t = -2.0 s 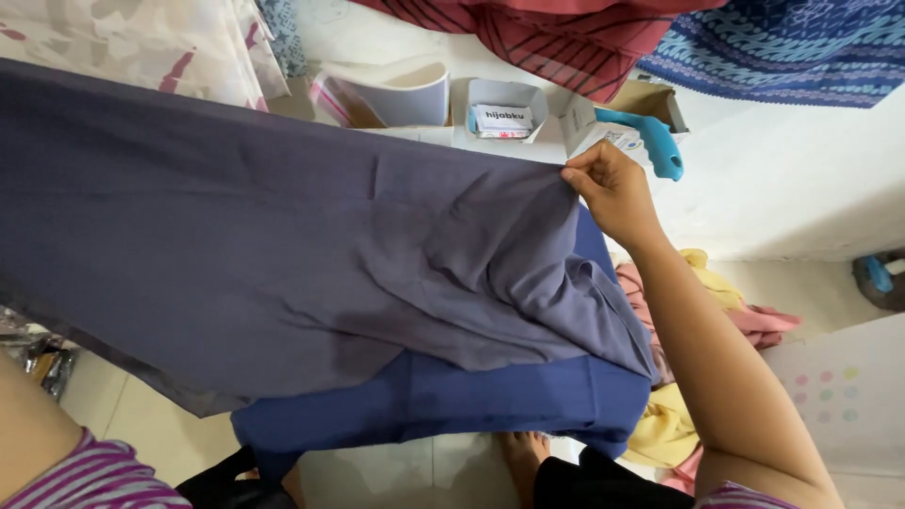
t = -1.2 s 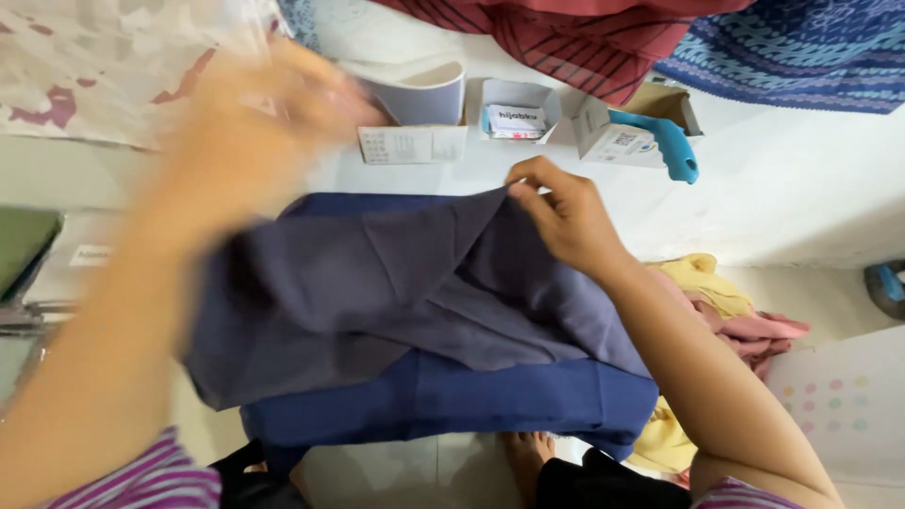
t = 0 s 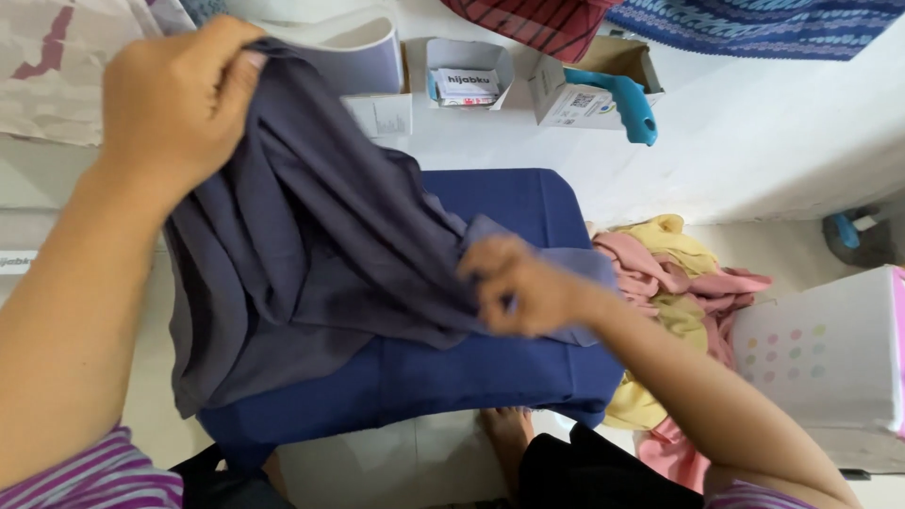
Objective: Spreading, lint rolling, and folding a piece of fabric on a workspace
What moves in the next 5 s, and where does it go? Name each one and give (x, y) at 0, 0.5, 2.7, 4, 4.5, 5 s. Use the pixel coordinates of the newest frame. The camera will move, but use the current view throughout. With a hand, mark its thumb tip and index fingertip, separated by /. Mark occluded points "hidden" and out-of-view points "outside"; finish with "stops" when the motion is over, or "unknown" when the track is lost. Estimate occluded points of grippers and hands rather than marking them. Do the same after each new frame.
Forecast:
grey-purple fabric: (339, 240) (316, 241) (308, 263) (326, 280) (321, 275) (334, 259)
left hand: (252, 56)/(260, 40) (184, 50)/(150, 84) (145, 112)/(142, 115) (154, 202)/(151, 206) (146, 200)/(146, 213) (147, 198)/(147, 203)
right hand: (481, 315)/(500, 316) (476, 310)/(467, 303) (412, 254)/(411, 251) (403, 206)/(397, 205) (407, 186)/(401, 183) (530, 153)/(520, 147)

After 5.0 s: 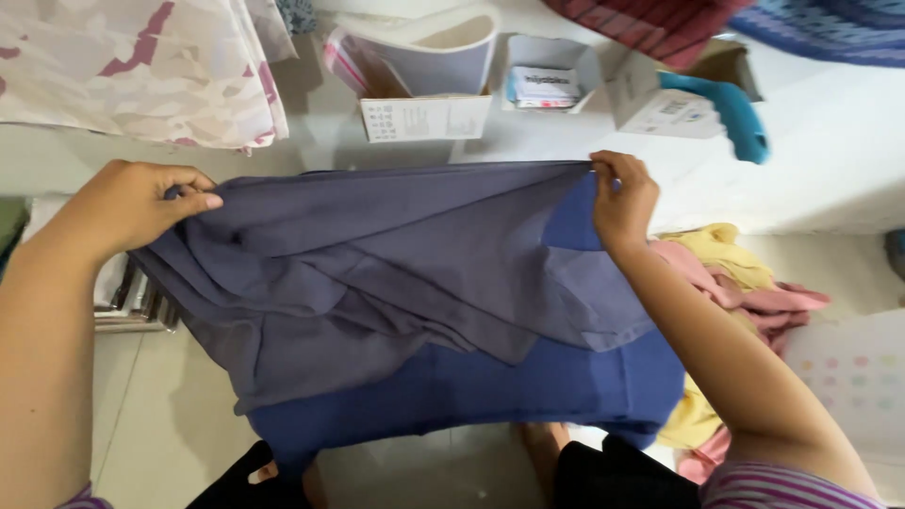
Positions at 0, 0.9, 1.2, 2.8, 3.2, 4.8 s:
grey-purple fabric: (396, 269) (514, 353) outside (507, 490) outside (809, 399)
left hand: (217, 200)/(215, 204) (360, 251)/(316, 210) unknown

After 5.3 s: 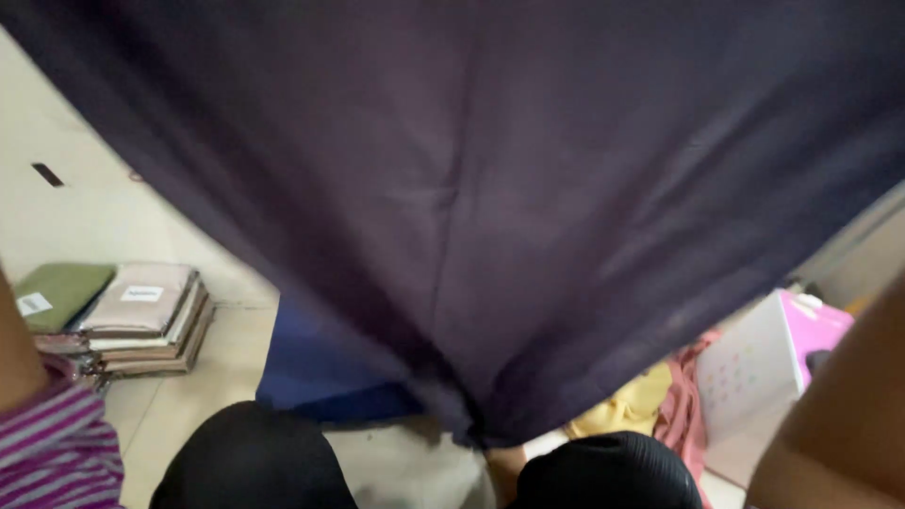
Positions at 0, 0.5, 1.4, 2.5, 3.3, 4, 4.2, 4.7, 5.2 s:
grey-purple fabric: (457, 260) (432, 291) (419, 334) (412, 316) (405, 325) stops
lint roller with blue handle: (550, 173) (550, 173) (550, 173) (550, 173) (550, 173) (527, 228) (519, 247) (338, 294) (528, 276)

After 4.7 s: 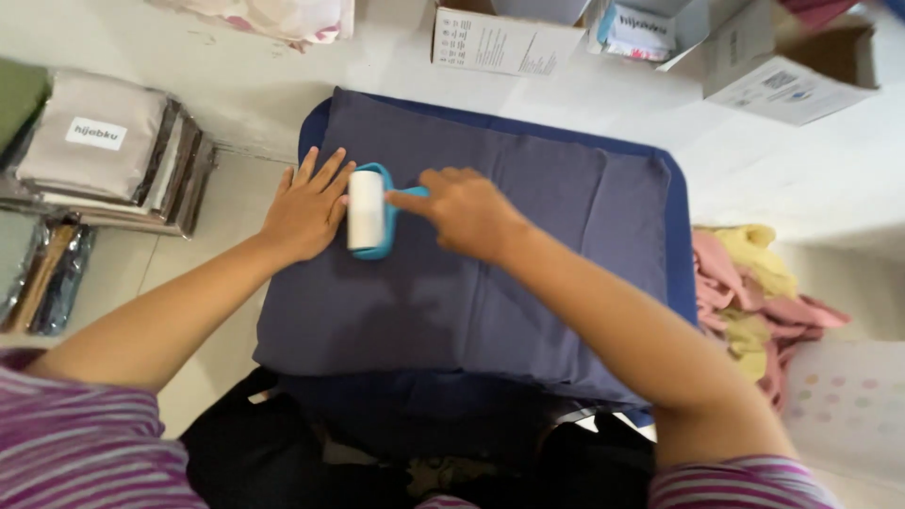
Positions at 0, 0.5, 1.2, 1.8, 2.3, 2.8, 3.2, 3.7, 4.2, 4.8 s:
lint roller with blue handle: (389, 206) (666, 234) (495, 162) (620, 172) (708, 209) (414, 212) (619, 226) (537, 263) (486, 268) (570, 265)
left hand: (344, 200)/(353, 167) (351, 196)/(356, 163) (345, 199)/(351, 165) (355, 170)/(350, 150) (373, 143)/(369, 108) (358, 170)/(359, 133) (356, 182)/(359, 141) (371, 203)/(375, 162) (355, 242)/(368, 202) (356, 240)/(367, 198)
right hand: (448, 217)/(396, 198) (735, 248)/(679, 222) (543, 177)/(507, 146) (679, 187)/(644, 159) (772, 228)/(722, 193) (487, 223)/(431, 198) (667, 245)/(634, 219) (602, 276)/(560, 261) (549, 299)/(506, 263) (644, 288)/(599, 261)

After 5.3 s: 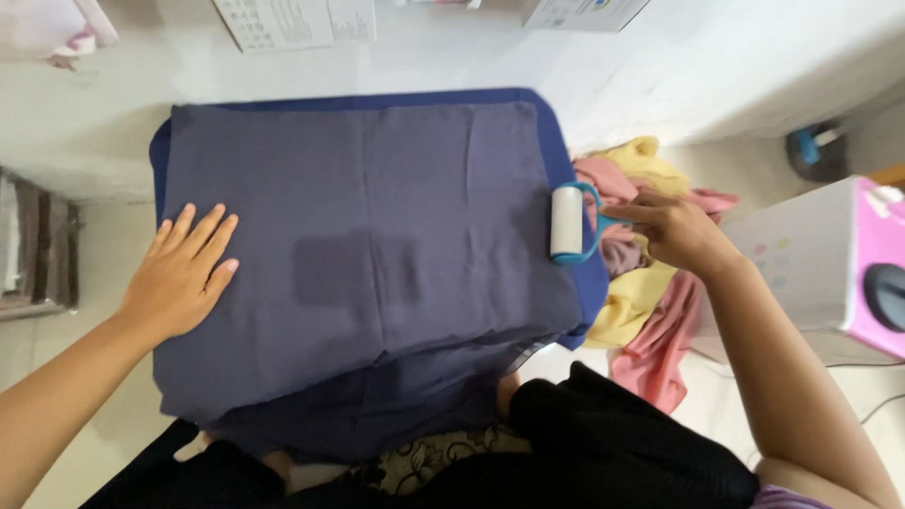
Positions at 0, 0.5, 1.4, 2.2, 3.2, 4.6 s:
grey-purple fabric: (371, 262) (371, 262) (371, 262) (375, 270) (380, 278) (375, 240)
lint roller with blue handle: (590, 221) outside hidden hidden hidden (659, 16)
left hand: (233, 266)/(233, 219) (227, 260)/(226, 212) (141, 401)/(157, 398) (170, 409)/(158, 426) (145, 404)/(159, 406) (165, 108)/(157, 125)
right hand: (640, 226)/(602, 210) outside (594, 339)/(591, 337) (591, 354)/(576, 341) (580, 357)/(602, 363) (522, 95)/(538, 99)

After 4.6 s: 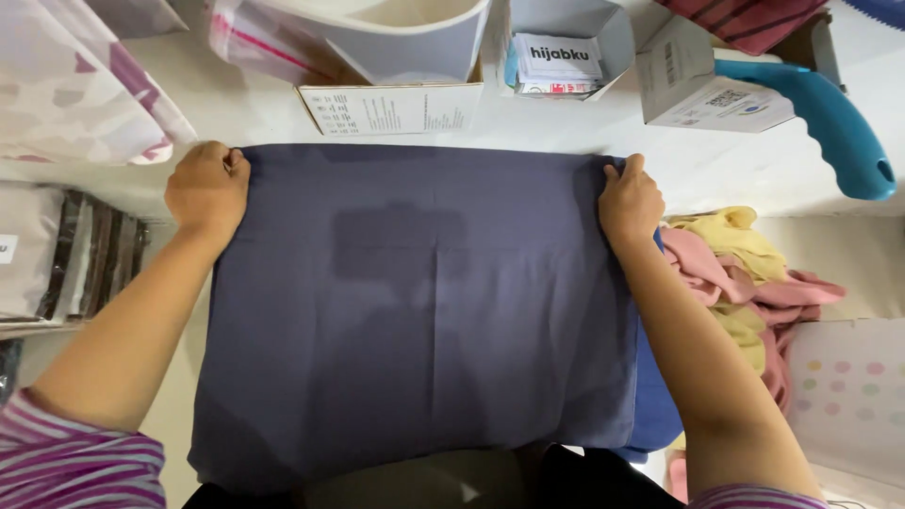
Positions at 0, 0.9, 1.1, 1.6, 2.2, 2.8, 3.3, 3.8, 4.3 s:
grey-purple fabric: (427, 304) (415, 297) (415, 297) (411, 288) (407, 292) (408, 291) (408, 292) stops
left hand: (238, 155)/(228, 170) (265, 264)/(246, 218) (233, 325)/(208, 304) (221, 407)/(196, 413) (198, 407)/(190, 418) (168, 397)/(171, 403) (189, 397)/(180, 404) (152, 391)/(168, 388) (165, 386)/(167, 416)
right hand: (611, 167)/(629, 173) (654, 295)/(670, 282) (636, 402)/(653, 431) (615, 452)/(621, 469) (599, 458)/(601, 467) (604, 450)/(611, 467) (601, 450)/(599, 460) (594, 468)/(599, 479) (594, 449)/(593, 471)

